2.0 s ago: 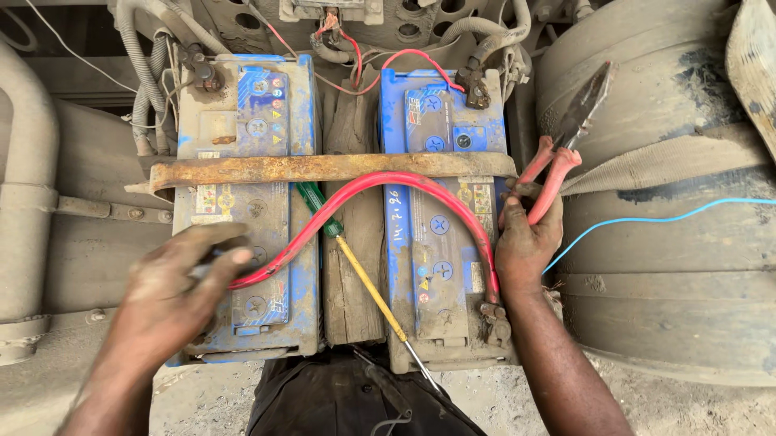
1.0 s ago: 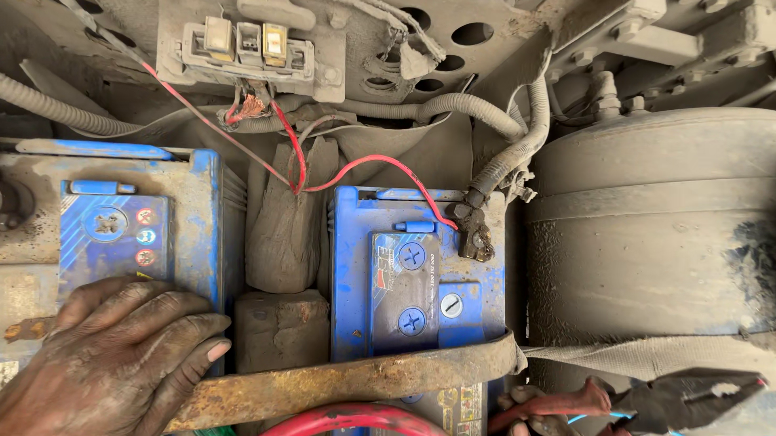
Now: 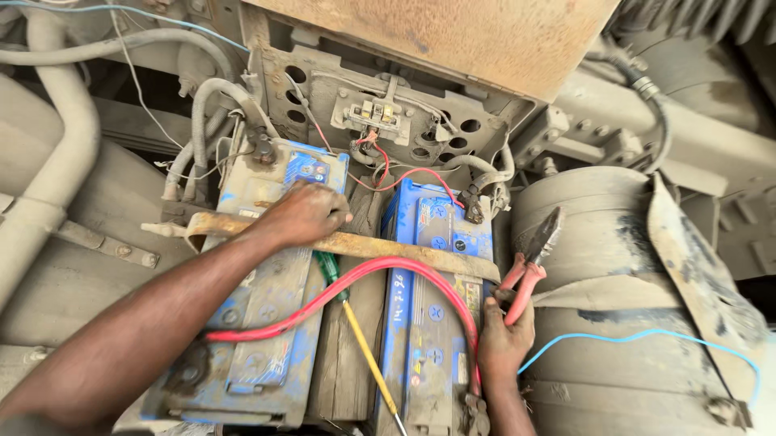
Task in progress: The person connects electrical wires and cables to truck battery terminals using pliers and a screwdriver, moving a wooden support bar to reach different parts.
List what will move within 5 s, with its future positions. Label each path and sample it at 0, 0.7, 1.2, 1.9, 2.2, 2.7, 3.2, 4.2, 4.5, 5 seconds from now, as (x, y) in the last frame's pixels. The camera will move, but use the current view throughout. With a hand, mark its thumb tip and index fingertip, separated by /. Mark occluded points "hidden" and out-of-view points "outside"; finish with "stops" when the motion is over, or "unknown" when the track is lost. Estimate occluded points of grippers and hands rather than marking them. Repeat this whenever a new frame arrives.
red-handled pliers: (531, 260) (444, 232) (399, 203) (410, 195) (417, 196) (415, 198) (428, 193) (431, 189) (473, 203) (446, 204)
thin red wire: (399, 178) (414, 188) (415, 179) (417, 175) (423, 176) (429, 200) (428, 197) (399, 199) (410, 201) (424, 198)
left hand: (344, 214)/(343, 214) (397, 180)/(401, 180) (411, 182)/(414, 180) (416, 185)/(419, 183) (417, 185)/(420, 181) (410, 179)/(415, 176) (409, 180)/(413, 179) (407, 182)/(399, 188) (403, 175)/(379, 166) (406, 190)/(413, 188)
right hand: (492, 305)/(507, 292) (458, 289)/(459, 277) (421, 234)/(414, 204) (430, 210)/(411, 185) (432, 217)/(443, 222) (440, 213)/(426, 192) (460, 216)/(465, 212) (458, 189)/(474, 189) (482, 208)/(504, 210) (456, 244)/(465, 235)

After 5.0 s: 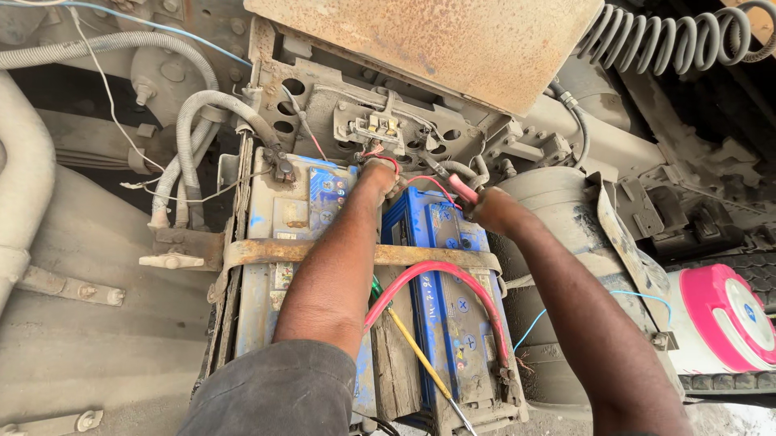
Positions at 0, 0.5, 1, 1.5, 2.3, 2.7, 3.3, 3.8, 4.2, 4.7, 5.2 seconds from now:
red-handled pliers: (453, 180) (437, 181) (445, 168) (444, 168) (450, 166) (447, 167) (446, 163) (446, 165) (440, 170) (445, 161) (450, 167)
left hand: (397, 173)/(402, 171) (395, 166)/(401, 171) (396, 164)/(401, 167) (396, 165)/(403, 165) (397, 167)/(403, 165) (396, 168)/(401, 173) (394, 167)/(400, 173) (394, 168)/(399, 174) (397, 166)/(398, 173) (425, 160)/(382, 149) (416, 159)/(386, 148)
right hand: (469, 212)/(470, 205) (463, 208)/(463, 201) (471, 184)/(476, 181) (473, 181)/(476, 177) (486, 168)/(482, 169) (482, 171)/(478, 171) (481, 167)/(476, 169) (480, 170)/(476, 169) (476, 180)/(465, 162) (470, 168)/(474, 157) (474, 170)/(481, 155)

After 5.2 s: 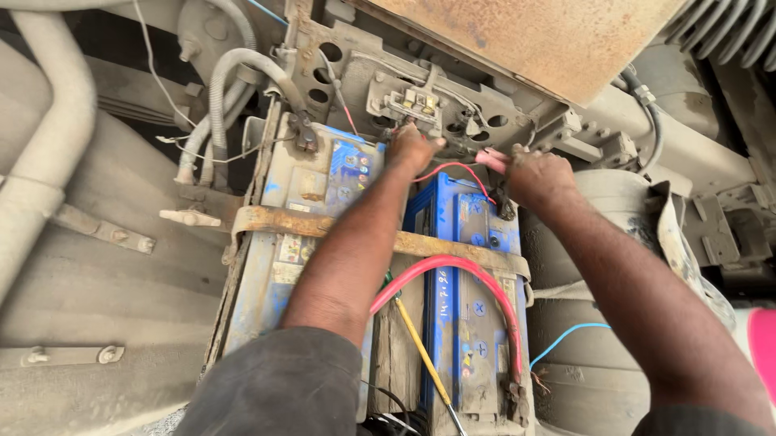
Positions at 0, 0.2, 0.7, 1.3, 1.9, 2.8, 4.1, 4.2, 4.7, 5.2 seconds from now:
red-handled pliers: (481, 156) (488, 154) (500, 179) (523, 207) (538, 210) (538, 213) (463, 173) stops
thin red wire: (435, 170) (435, 162) (434, 163) (433, 162) (449, 156) (438, 161) (434, 179) stops
left hand: (444, 142)/(415, 127) (431, 149)/(413, 142) (419, 163)/(414, 154) (414, 168)/(406, 155) (419, 166)/(418, 161) (440, 114)/(426, 118) (457, 128)/(442, 126) stops
right hand: (508, 162)/(521, 147) (528, 173)/(534, 166) (496, 230)/(492, 223) (496, 248)/(493, 239) (502, 251)/(497, 245) (502, 253)/(502, 247) (490, 209)/(487, 191) (490, 209)/(486, 188) (492, 207)/(490, 187) (497, 199)/(492, 177)

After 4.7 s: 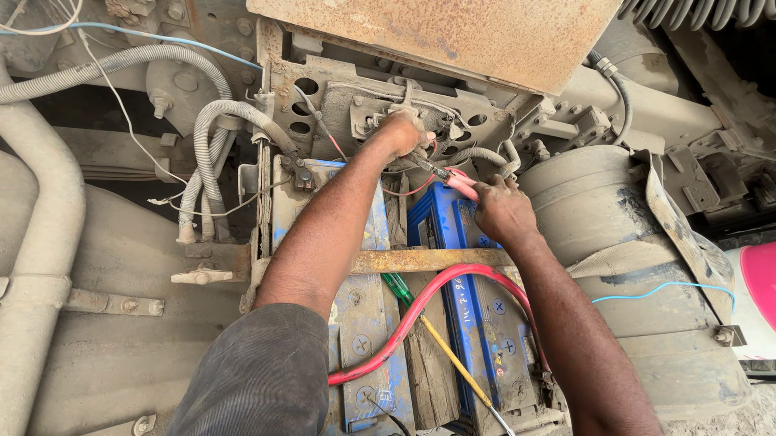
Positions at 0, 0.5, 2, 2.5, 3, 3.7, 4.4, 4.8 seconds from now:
red-handled pliers: (450, 177) (452, 175) (464, 175) (466, 170) (468, 171) (459, 157) (459, 165) (503, 178)
left hand: (435, 139)/(421, 140) (434, 141)/(421, 142) (434, 171)/(418, 159) (437, 163)/(415, 155) (442, 160)/(419, 153) (438, 154)/(423, 155) (444, 157)/(416, 152) (425, 172)/(421, 165)
right hand: (484, 206)/(477, 187) (486, 198)/(477, 177) (483, 196)/(497, 161) (488, 190)/(499, 159) (493, 189)/(504, 169) (471, 161)/(501, 162) (479, 174)/(500, 179) (521, 204)/(522, 199)

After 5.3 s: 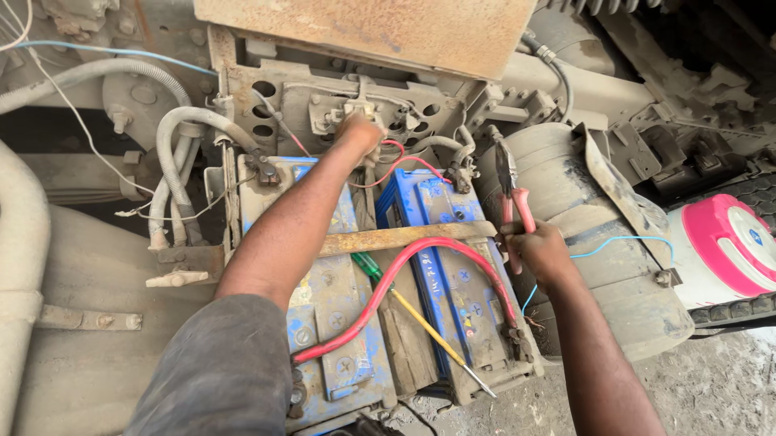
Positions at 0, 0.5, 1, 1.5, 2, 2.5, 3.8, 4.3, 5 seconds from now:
red-handled pliers: (512, 194) (539, 212) (481, 175) (425, 161) (421, 161) (427, 164) (412, 198) (412, 181) (412, 174)
thin red wire: (393, 166) (393, 155) (393, 162) (386, 141) (387, 136) (393, 136) (399, 167) (394, 171) (393, 176)
left hand: (376, 134)/(377, 135) (382, 132)/(375, 132) (381, 154)/(369, 152) (389, 153)/(385, 148) (393, 151)/(392, 148) (393, 142)/(396, 138) (385, 149)/(378, 151) (369, 150)/(382, 145) (378, 147)/(382, 141)
right hand: (509, 236)/(505, 231) (531, 258)/(521, 253) (508, 209)/(503, 198) (456, 181)/(459, 167) (445, 177)/(456, 166) (450, 190)/(444, 190) (433, 225)/(429, 206) (436, 209)/(437, 203) (431, 203)/(426, 196)

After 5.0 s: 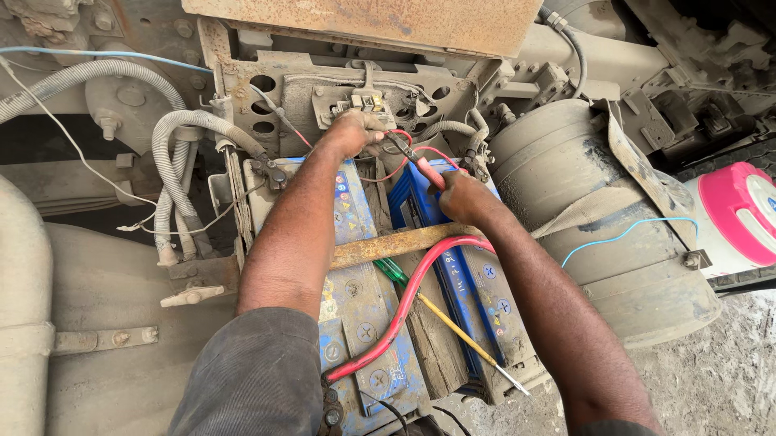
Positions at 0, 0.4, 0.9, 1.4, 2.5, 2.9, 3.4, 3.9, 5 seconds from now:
red-handled pliers: (421, 163) (420, 161) (429, 146) (423, 162) (427, 158) (439, 172) (476, 188) (482, 179) (430, 147)
left hand: (382, 136)/(385, 129) (381, 136)/(385, 132) (382, 134)/(386, 132) (382, 131)/(385, 133) (408, 154)/(384, 132) (405, 148)/(380, 139) (385, 158)/(386, 145) (367, 135)/(371, 129) (370, 149)/(370, 137)
right hand: (443, 194)/(436, 186) (443, 189)/(441, 181) (459, 166)/(462, 152) (448, 192)/(446, 182) (451, 177)/(461, 163) (442, 169)/(461, 172) (501, 216)/(503, 208) (512, 217)/(496, 202) (465, 160)/(456, 146)

